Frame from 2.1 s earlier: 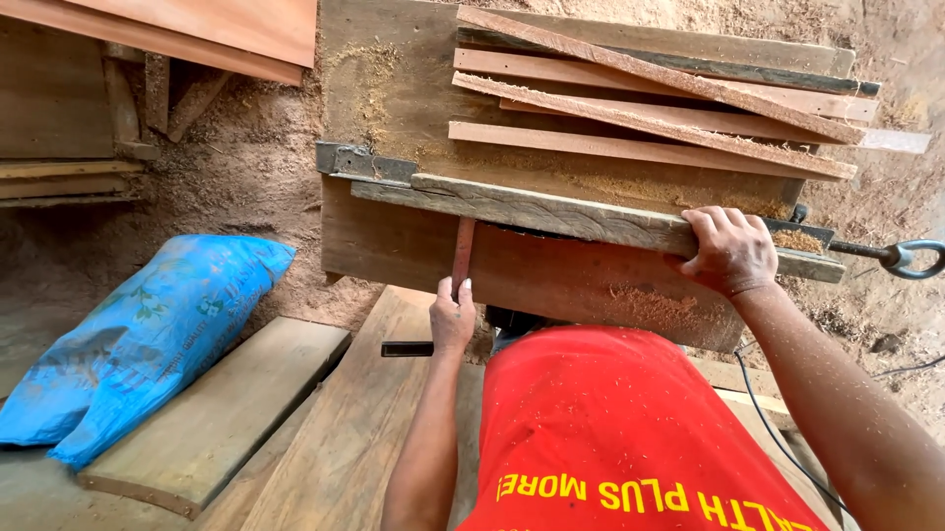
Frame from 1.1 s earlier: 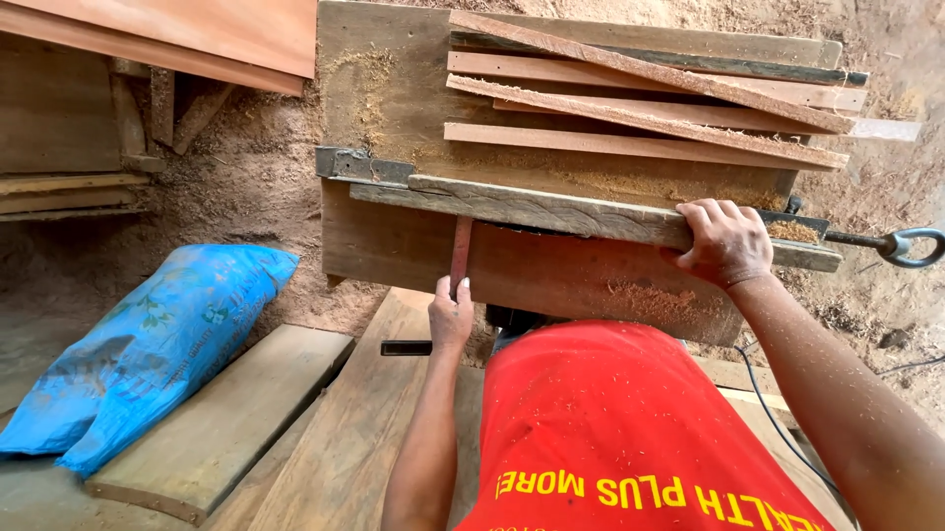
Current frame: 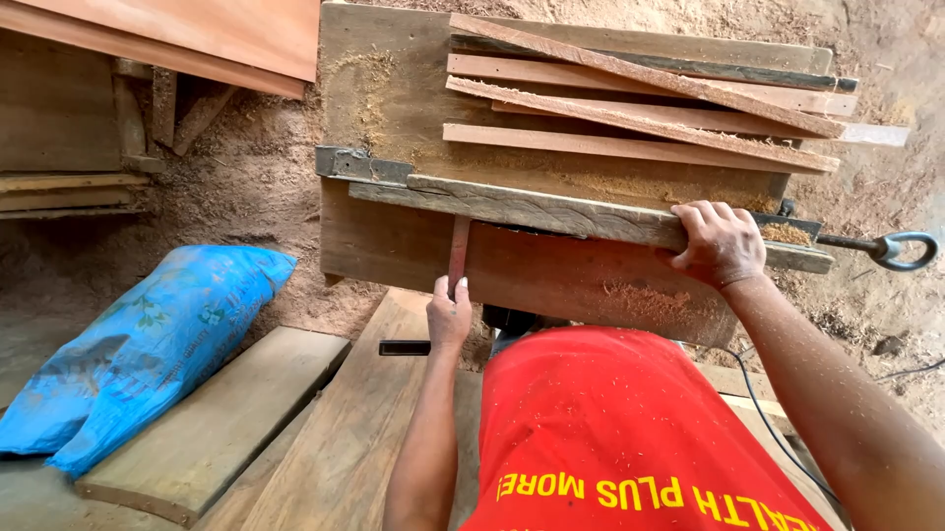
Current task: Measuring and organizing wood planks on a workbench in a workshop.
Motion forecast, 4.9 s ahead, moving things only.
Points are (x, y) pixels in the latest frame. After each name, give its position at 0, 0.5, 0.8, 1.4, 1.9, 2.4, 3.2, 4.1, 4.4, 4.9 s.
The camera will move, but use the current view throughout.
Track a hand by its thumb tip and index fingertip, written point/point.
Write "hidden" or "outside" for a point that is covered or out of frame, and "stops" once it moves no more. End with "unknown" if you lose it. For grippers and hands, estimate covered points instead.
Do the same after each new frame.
metal try square with black handle: (456, 264) (455, 264) (454, 265) (453, 267) (528, 283) (551, 282) stops
left hand: (463, 279)/(457, 279) (462, 280)/(456, 279) (462, 280)/(456, 282) (461, 284)/(454, 282) (533, 302)/(524, 298) (559, 299)/(548, 297) stops

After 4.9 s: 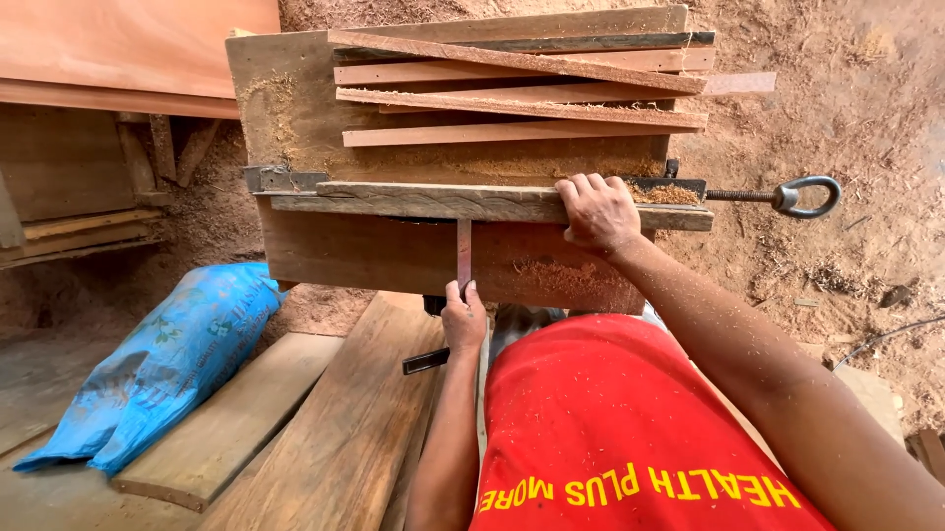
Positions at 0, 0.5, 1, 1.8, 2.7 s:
metal try square with black handle: (464, 267) (463, 268) (464, 268) (389, 252) (387, 255)
left hand: (472, 284)/(466, 283) (472, 283)/(465, 282) (473, 284)/(466, 282) (395, 267)/(392, 267) (393, 268)/(390, 268)

